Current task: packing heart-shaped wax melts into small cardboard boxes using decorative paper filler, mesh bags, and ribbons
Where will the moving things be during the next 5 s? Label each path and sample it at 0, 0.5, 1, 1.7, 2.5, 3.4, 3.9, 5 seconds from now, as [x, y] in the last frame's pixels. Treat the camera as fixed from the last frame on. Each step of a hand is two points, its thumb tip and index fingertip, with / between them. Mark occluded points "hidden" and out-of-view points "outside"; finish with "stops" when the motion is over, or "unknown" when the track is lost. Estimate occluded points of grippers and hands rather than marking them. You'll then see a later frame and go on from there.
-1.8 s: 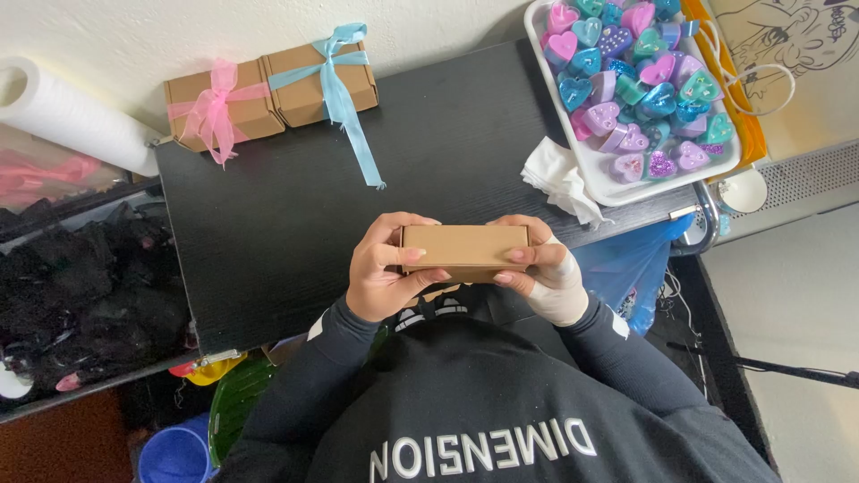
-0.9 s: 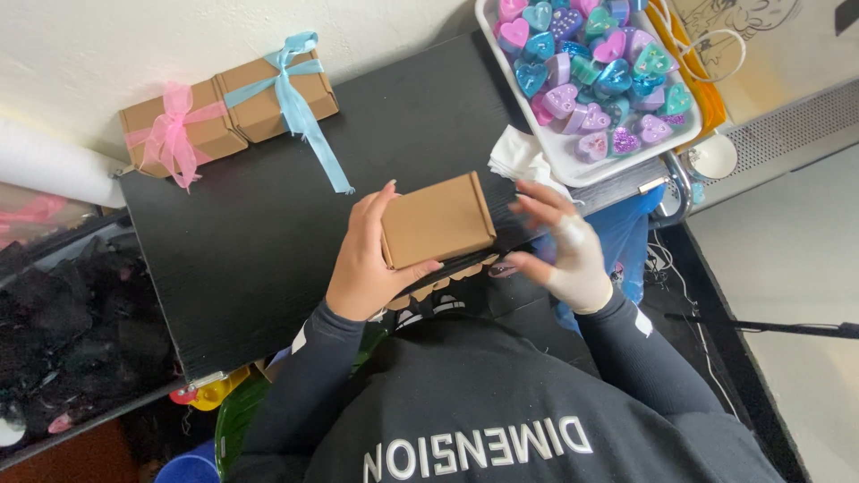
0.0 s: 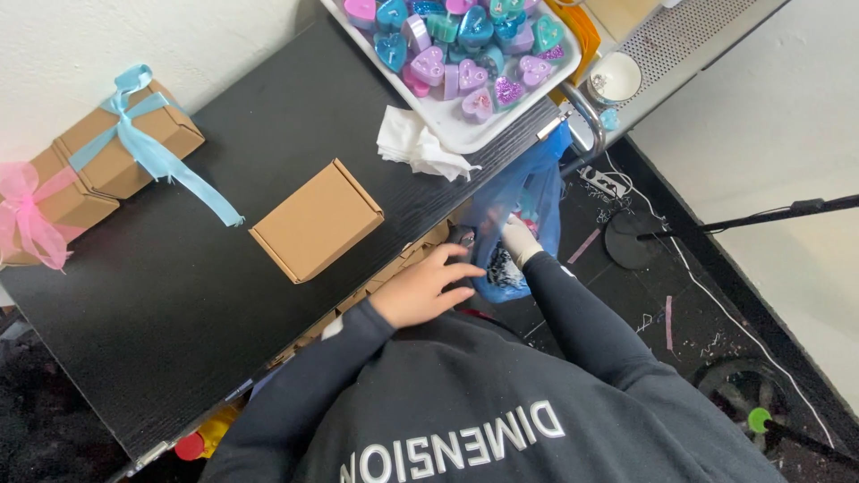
light blue ribbon: hidden hidden hidden [497, 211] [493, 222] [365, 306] [315, 291] [317, 353]
blue plastic bag of paper filler: [519, 225] [509, 231] [495, 232] [494, 233] [490, 232] [393, 316] stops
left hand: [469, 294]/[483, 270] [475, 262]/[462, 232] [449, 245]/[447, 227] [447, 239]/[449, 227] [459, 251]/[455, 227] [336, 336]/[348, 324] [214, 361]/[220, 348] [294, 360]/[292, 306]
right hand: [492, 211]/[485, 215] [497, 221]/[489, 209] [487, 210]/[486, 202] [495, 212]/[492, 205] [507, 231]/[497, 209] [447, 242]/[422, 220] [492, 192]/[484, 175] [343, 341]/[294, 317]

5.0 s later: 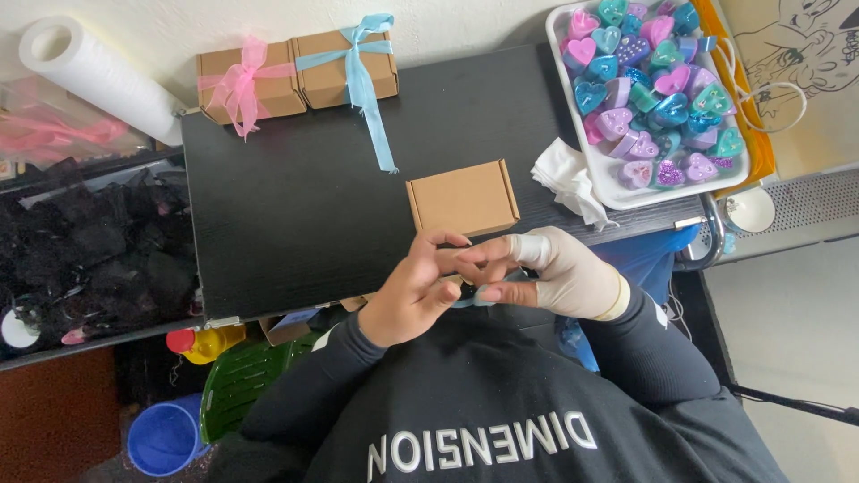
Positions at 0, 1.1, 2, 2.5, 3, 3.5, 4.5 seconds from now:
small brown cardboard box: [463, 201] [463, 201] [463, 201] [445, 195] [433, 248] [432, 253] [422, 221]
light blue ribbon: [470, 299] [513, 290] [426, 280] [431, 259] [458, 258] [486, 256] [476, 201]
left hand: [459, 294]/[466, 250] [490, 292]/[505, 236] [369, 280]/[392, 276] [416, 258]/[421, 229] [409, 257]/[421, 250] [411, 245]/[419, 223] [389, 216]/[339, 176]
right hand: [490, 301]/[464, 259] [536, 296]/[513, 263] [491, 231]/[487, 143] [451, 251]/[491, 158] [540, 210]/[481, 177] [470, 224]/[446, 181] [479, 207]/[475, 163]

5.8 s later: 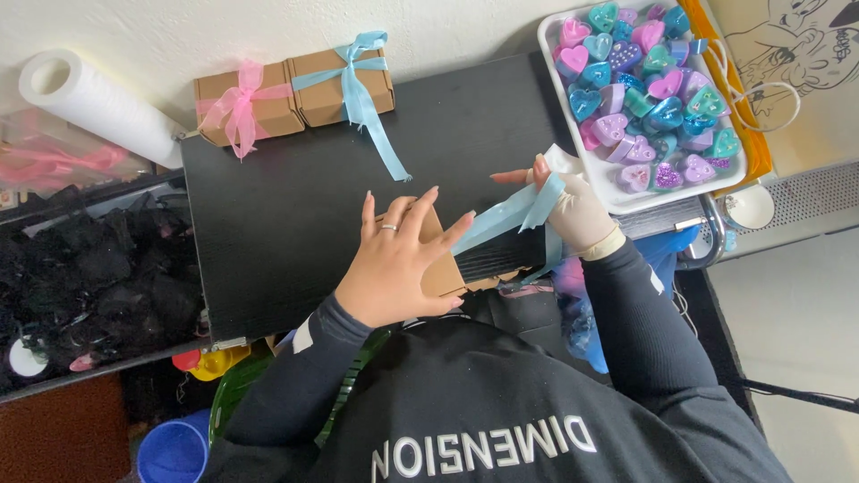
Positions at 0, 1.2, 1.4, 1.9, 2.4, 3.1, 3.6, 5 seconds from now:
small brown cardboard box: [427, 251] [418, 256] [418, 255] [412, 256] [418, 257] [456, 252] [464, 244] [508, 263]
light blue ribbon: [499, 219] [516, 231] [511, 234] [470, 250] [447, 241] [462, 260] [464, 258] [484, 272]
left hand: [457, 305]/[473, 219] [456, 306]/[467, 245] [459, 301]/[457, 235] [462, 277]/[451, 224] [435, 247]/[435, 200] [435, 243]/[435, 215] [443, 251]/[442, 209] [418, 286]/[425, 289]
right hand: [541, 159]/[510, 188] [573, 169]/[568, 149] [577, 195]/[617, 140] [431, 286]/[421, 177] [462, 224]/[455, 206] [465, 207]/[452, 198] [476, 251]/[505, 261] [561, 263]/[581, 284]

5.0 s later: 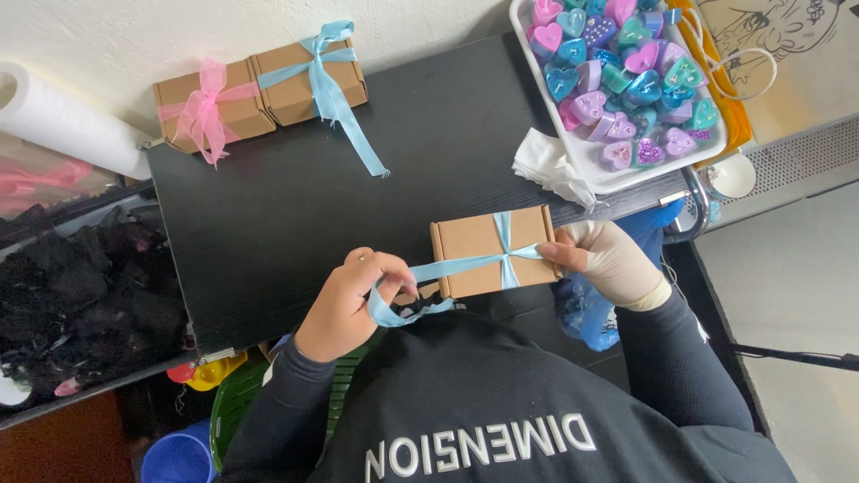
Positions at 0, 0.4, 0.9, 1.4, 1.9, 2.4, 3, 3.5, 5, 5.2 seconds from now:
small brown cardboard box: [494, 251] [494, 256] [500, 258] [503, 260] [495, 266] [456, 275] [422, 284] [415, 280] [433, 251] [434, 249]
light blue ribbon: [470, 262] [472, 272] [482, 275] [494, 268] [491, 269] [466, 275] [430, 286] [425, 281] [437, 248] [437, 245]
left hand: [403, 280]/[410, 283] [397, 321]/[413, 308] [368, 331]/[421, 310] [417, 302]/[421, 299] [411, 300]/[430, 303] [393, 292]/[419, 269] [356, 267]/[399, 260] [349, 260]/[403, 255] [416, 231]/[389, 200] [413, 242]/[395, 224]
right hand: [547, 247]/[568, 267] [543, 247]/[561, 269] [547, 249]/[576, 269] [552, 247]/[576, 270] [550, 242]/[571, 265] [519, 255]/[535, 279] [482, 279]/[481, 276] [486, 275]/[483, 274] [473, 235]/[480, 257] [477, 226]/[477, 249]

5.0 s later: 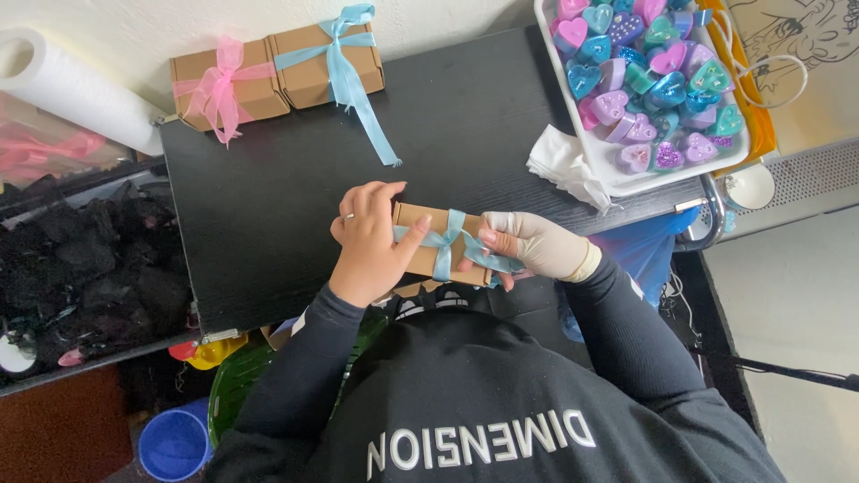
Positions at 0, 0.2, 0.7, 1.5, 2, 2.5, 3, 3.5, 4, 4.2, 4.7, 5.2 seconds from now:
small brown cardboard box: [443, 246] [444, 243] [440, 240] [434, 244] [436, 247] [440, 247] [449, 249] [452, 242] [427, 202] [432, 207] [429, 215] [427, 232]
light blue ribbon: [447, 243] [448, 239] [460, 239] [423, 233] [429, 231] [434, 225] [447, 226] [452, 223] [436, 194] [441, 199] [439, 234] [429, 242]
left hand: [427, 225]/[402, 192] [424, 235]/[407, 216] [478, 254]/[477, 247] [324, 171]/[267, 145] [444, 250]/[424, 228] [449, 252]/[438, 243] [450, 248]/[442, 244] [457, 242]/[447, 238] [428, 198]/[417, 202] [437, 201]/[425, 203] [423, 217]/[421, 211] [437, 261]/[430, 219]
right hand: [485, 232]/[490, 254] [490, 222]/[488, 246] [484, 225]/[483, 251] [481, 229]/[472, 251] [485, 239]/[470, 261] [488, 235]/[484, 253] [466, 271]/[485, 250] [463, 277]/[472, 263] [483, 303]/[490, 275] [462, 260]/[465, 245] [571, 317]/[572, 302] [433, 278]/[464, 229]

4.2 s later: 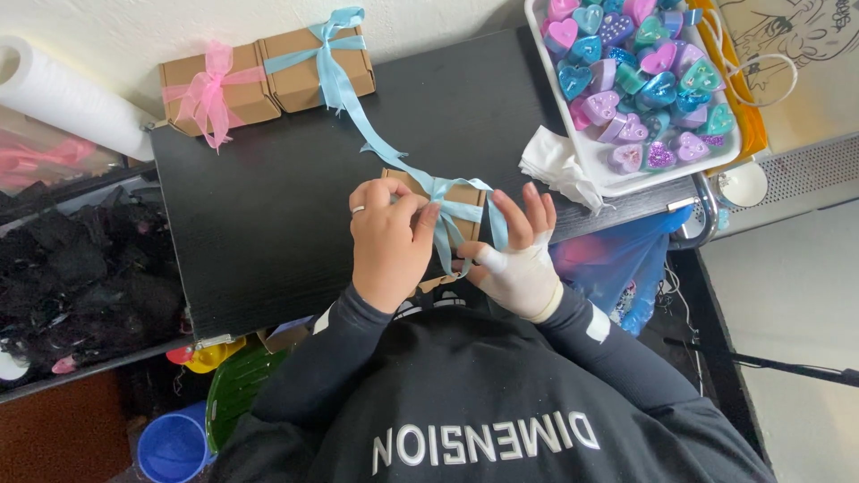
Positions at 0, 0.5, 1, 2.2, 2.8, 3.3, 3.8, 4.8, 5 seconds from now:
small brown cardboard box: [432, 212] [430, 220] [427, 237] [453, 240] stops
light blue ribbon: [442, 204] [440, 239] [430, 247] [447, 244] [444, 245] [442, 245] [439, 247] [440, 246] [447, 248]
left hand: [437, 206]/[426, 208] [423, 222]/[422, 216] [438, 266]/[430, 224] [389, 250]/[379, 251] [421, 293]/[409, 290] [386, 263]/[377, 272] [391, 254]/[404, 271] [414, 264]/[427, 259] [432, 269]/[444, 260]
right hand: [463, 264]/[466, 250] [572, 322]/[574, 306] [434, 283]/[464, 234] [480, 244]/[475, 233] [481, 252]/[465, 251] [473, 250]/[455, 246] [476, 251]/[454, 245] [480, 252]/[448, 243] [481, 252]/[466, 249]

